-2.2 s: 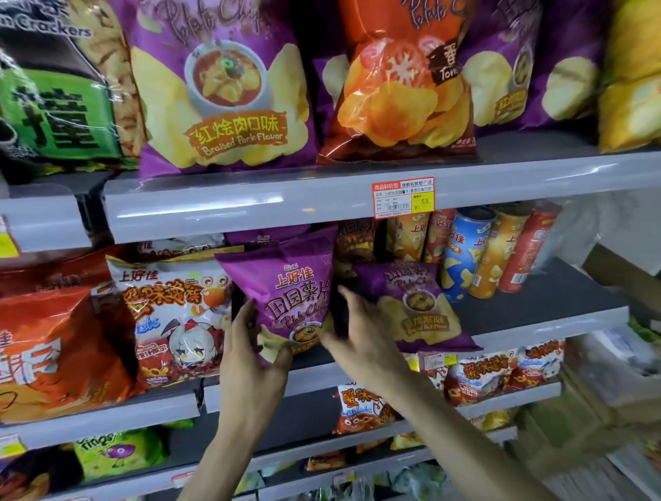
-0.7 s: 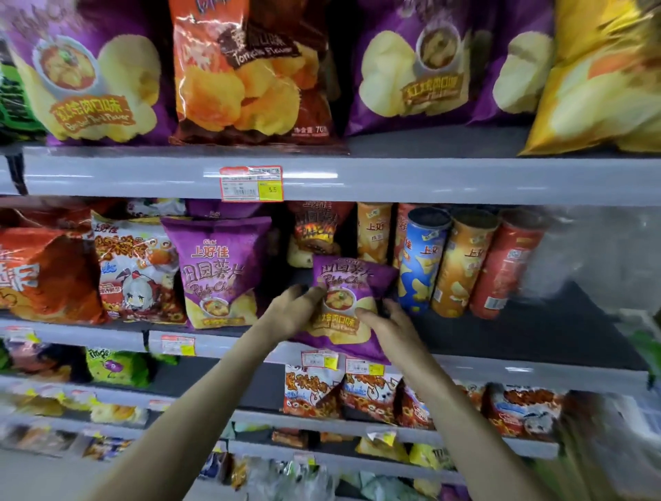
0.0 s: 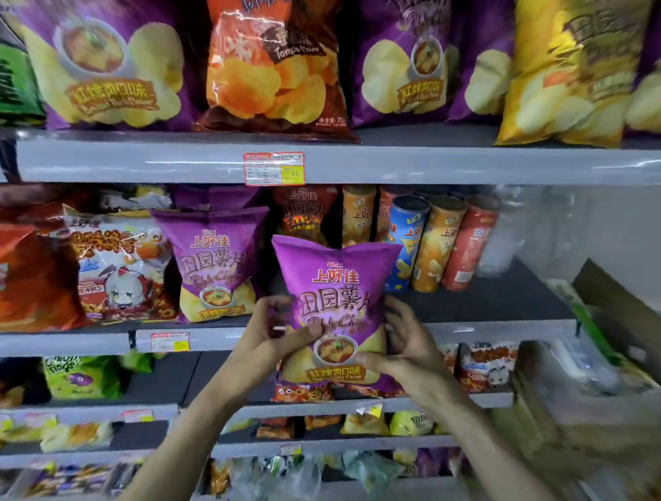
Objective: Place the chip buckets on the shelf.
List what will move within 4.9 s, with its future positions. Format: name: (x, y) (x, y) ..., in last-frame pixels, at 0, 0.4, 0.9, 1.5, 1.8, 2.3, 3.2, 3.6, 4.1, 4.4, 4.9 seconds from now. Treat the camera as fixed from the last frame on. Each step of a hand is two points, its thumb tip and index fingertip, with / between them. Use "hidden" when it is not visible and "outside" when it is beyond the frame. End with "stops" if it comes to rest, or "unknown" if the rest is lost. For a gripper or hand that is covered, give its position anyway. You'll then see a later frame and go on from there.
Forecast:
purple potato chip bag: (336, 312) (398, 234) outside (440, 28) (441, 30) (436, 36) (431, 61) stops
blue chip can: (404, 243) (404, 243) (404, 243) (404, 243) (404, 243) (404, 243) (404, 243) (404, 243) (404, 237) (387, 245) (328, 255)
orange chip can: (437, 245) (437, 245) (437, 245) (437, 245) (437, 245) (437, 245) (437, 245) (437, 245) (439, 239) (423, 241) (400, 249)
left hand: (321, 334)/(299, 309) (361, 296)/(323, 232) (436, 53)/outside (428, 60)/outside (414, 91)/(386, 12) (398, 140)/(384, 83) (385, 322)/(379, 285) (395, 294)/(385, 270) (418, 261)/(399, 242) (406, 264)/(380, 249) (348, 275)/(322, 262)
right hand: (355, 364)/(375, 302) (418, 326)/(451, 242) (513, 85)/outside (470, 86)/(512, 17) (465, 104)/(502, 36) (462, 137)/(506, 61) (425, 326)/(439, 292) (436, 298)/(444, 270) (429, 281)/(447, 250) (417, 272)/(433, 251) (385, 279)/(402, 261)

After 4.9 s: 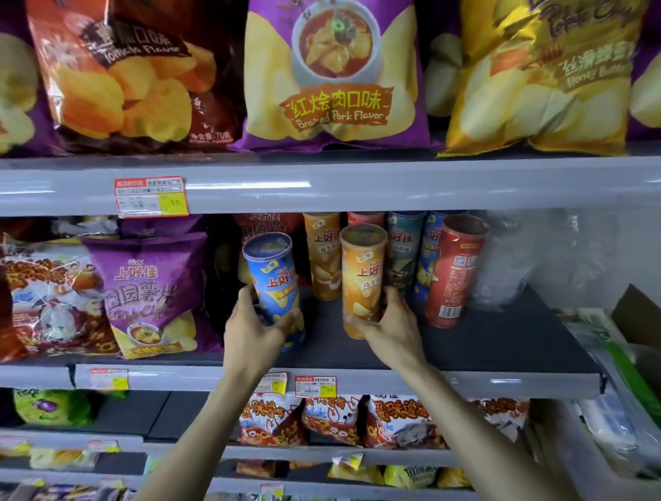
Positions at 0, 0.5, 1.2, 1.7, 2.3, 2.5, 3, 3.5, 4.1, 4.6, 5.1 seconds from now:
blue chip can: (275, 287) (263, 291) (257, 291) (250, 291) (392, 295) (425, 299) (443, 272) stops
orange chip can: (362, 280) (314, 275) (314, 275) (314, 275) (314, 275) (314, 275) (313, 272) (321, 270) stops
red chip can: (454, 271) (454, 271) (450, 270) (358, 269) (364, 266) (364, 266) (364, 266) (365, 267) (357, 271) (360, 275) (365, 281)
left hand: (298, 310)/(269, 295) (285, 320)/(254, 294) (288, 325)/(259, 305) (283, 331)/(256, 306) (387, 349)/(375, 307) (402, 349)/(392, 307) (337, 310)/(299, 279) (334, 306)/(313, 275) (331, 307)/(305, 279) (330, 308)/(309, 279) (330, 307)/(310, 282)
right hand: (344, 315)/(372, 292) (326, 317)/(347, 283) (422, 298)/(455, 282) (343, 301)/(372, 273) (373, 345)/(392, 314) (400, 334)/(419, 316) (425, 292)/(444, 287) (345, 316)/(387, 281) (345, 316)/(374, 280) (347, 314)/(362, 282) (404, 308)/(421, 291)

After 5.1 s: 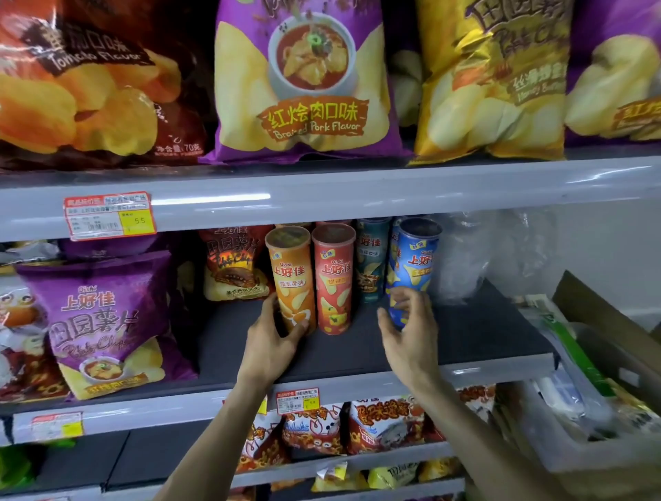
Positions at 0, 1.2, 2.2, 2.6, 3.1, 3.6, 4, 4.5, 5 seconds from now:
orange chip can: (292, 279) (317, 292) stops
yellow honey butter chip bag: (494, 72) (494, 72) (494, 72) (491, 68) (510, 52) outside outside (572, 24) outside
purple potato chip bag: (616, 70) (616, 70) (616, 70) outside outside outside (534, 30) (521, 30) (507, 30)
left hand: (307, 317)/(283, 293) (307, 337)/(295, 321) outside/(586, 100) (579, 18)/(449, 15) (629, 6)/(517, 2) outside outside outside outside
right hand: (380, 311)/(395, 292) (384, 333)/(409, 307) outside/(620, 136) outside outside outside (606, 47)/(551, 73) outside outside

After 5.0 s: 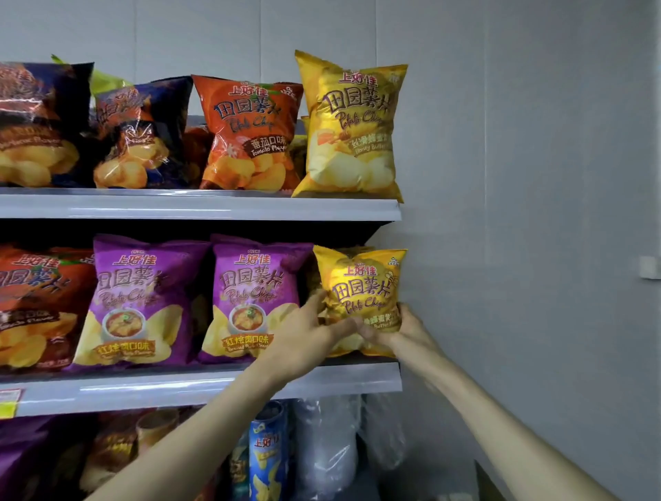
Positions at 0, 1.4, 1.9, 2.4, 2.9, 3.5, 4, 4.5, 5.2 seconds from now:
purple potato chip bag: outside outside outside outside outside outside outside outside (40, 288)
red-orange tomato chip bag: (39, 308) (39, 308) (39, 308) (27, 300) (23, 303) outside outside outside outside
left hand: (365, 317)/(342, 294) (232, 373)/(237, 332) (24, 345)/(40, 316) outside outside outside outside outside outside
right hand: (352, 325)/(373, 309) (256, 367)/(283, 338) (67, 364)/(115, 329) outside/(39, 300) outside/(92, 291) outside/(48, 289) outside outside outside/(26, 292)

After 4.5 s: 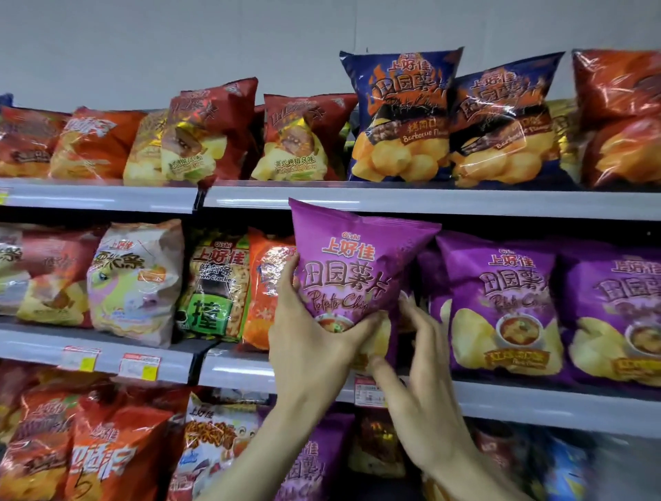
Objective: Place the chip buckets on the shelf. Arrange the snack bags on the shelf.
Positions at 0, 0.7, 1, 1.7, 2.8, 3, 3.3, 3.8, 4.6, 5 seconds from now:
purple potato chip bag: (353, 281) (377, 281) (377, 292) (384, 288) (376, 293) stops
red-orange tomato chip bag: (266, 289) (266, 289) (266, 289) (266, 289) (294, 288) (289, 288) (275, 291) stops
left hand: (389, 317)/(299, 252) (408, 289)/(352, 251) (388, 317)/(354, 268) (333, 327)/(335, 284) (318, 324)/(291, 266) (311, 324)/(288, 267) (234, 326)/(234, 284) (56, 334)/(67, 318) (31, 304)/(10, 274) (49, 286)/(51, 281)
right hand: (376, 353)/(401, 299) (379, 350)/(412, 288) (383, 358)/(417, 296) (372, 334)/(406, 271) (364, 342)/(368, 293) (326, 343)/(330, 299) (237, 333)/(255, 303) (94, 324)/(126, 291) (70, 303)/(91, 276) (104, 306)/(148, 266)

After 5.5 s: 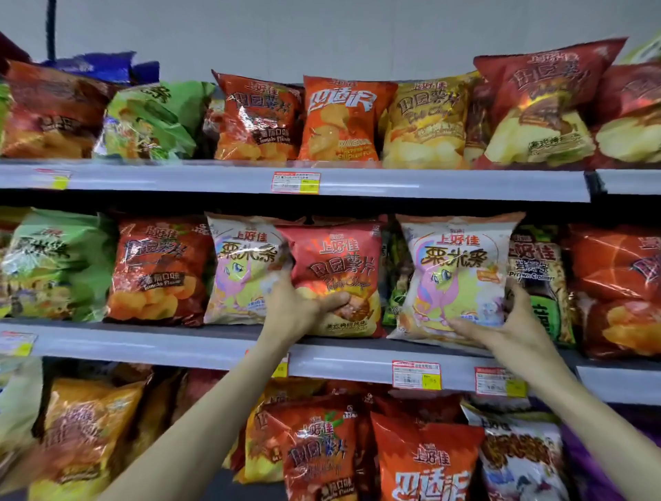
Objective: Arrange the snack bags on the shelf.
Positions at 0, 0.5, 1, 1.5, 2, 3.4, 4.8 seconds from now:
white pony corn snack bag: (454, 281) (455, 280) (492, 274) (442, 276) (433, 277) stops
red rib-flavor chip bag: (335, 279) (330, 279) (332, 279) (322, 279) stops
left hand: (356, 295)/(315, 267) (335, 294)/(300, 275) (339, 309)/(312, 277) (324, 306)/(304, 277) (305, 306)/(288, 270) (171, 271)/(114, 237) (260, 269)/(236, 240)
right hand: (449, 322)/(496, 274) (448, 331)/(472, 292) (497, 319)/(498, 286) (457, 309)/(475, 283) (422, 312)/(429, 278) (322, 291)/(365, 258) (315, 301)/(363, 260)

